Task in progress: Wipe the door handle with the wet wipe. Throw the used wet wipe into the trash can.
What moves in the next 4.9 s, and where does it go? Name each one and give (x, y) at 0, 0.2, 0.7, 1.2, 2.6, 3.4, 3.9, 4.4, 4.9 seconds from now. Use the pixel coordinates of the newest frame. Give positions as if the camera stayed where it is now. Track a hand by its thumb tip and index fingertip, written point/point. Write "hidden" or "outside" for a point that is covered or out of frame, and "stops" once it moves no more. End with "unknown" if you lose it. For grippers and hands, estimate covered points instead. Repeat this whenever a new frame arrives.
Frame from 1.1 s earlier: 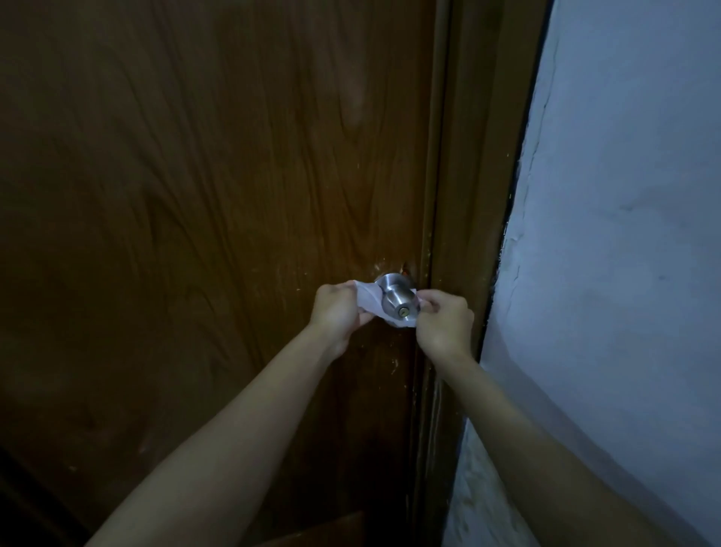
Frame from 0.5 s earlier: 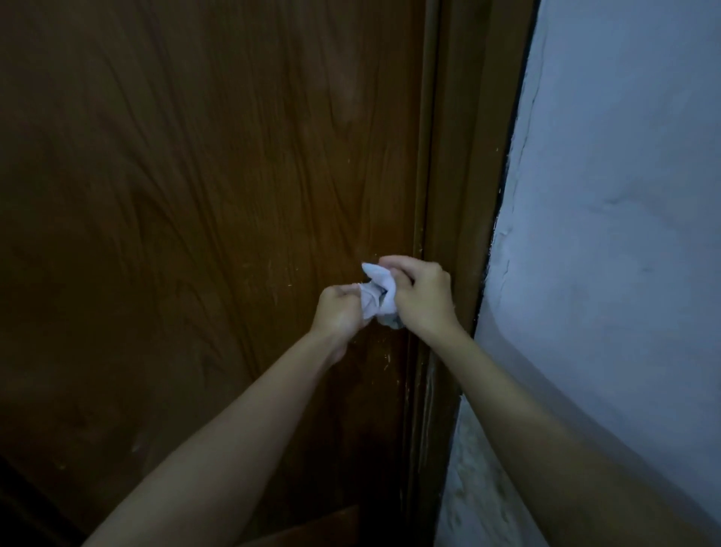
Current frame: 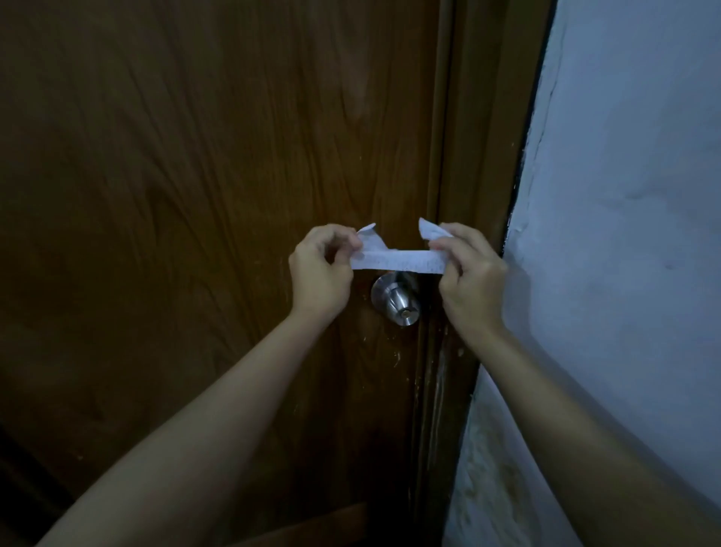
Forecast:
white wet wipe: (398, 261) (391, 289) (401, 310) (398, 349) (398, 345) (338, 382) outside outside outside
left hand: (345, 248)/(359, 239) (351, 283)/(371, 269) (369, 325)/(383, 307) (365, 344)/(377, 332) (373, 368)/(380, 344) (326, 367)/(342, 358) outside outside outside
right hand: (453, 253)/(435, 241) (425, 286)/(413, 267) (420, 332)/(421, 305) (431, 340)/(421, 334) (428, 360)/(418, 353) (335, 410)/(332, 418) outside outside outside

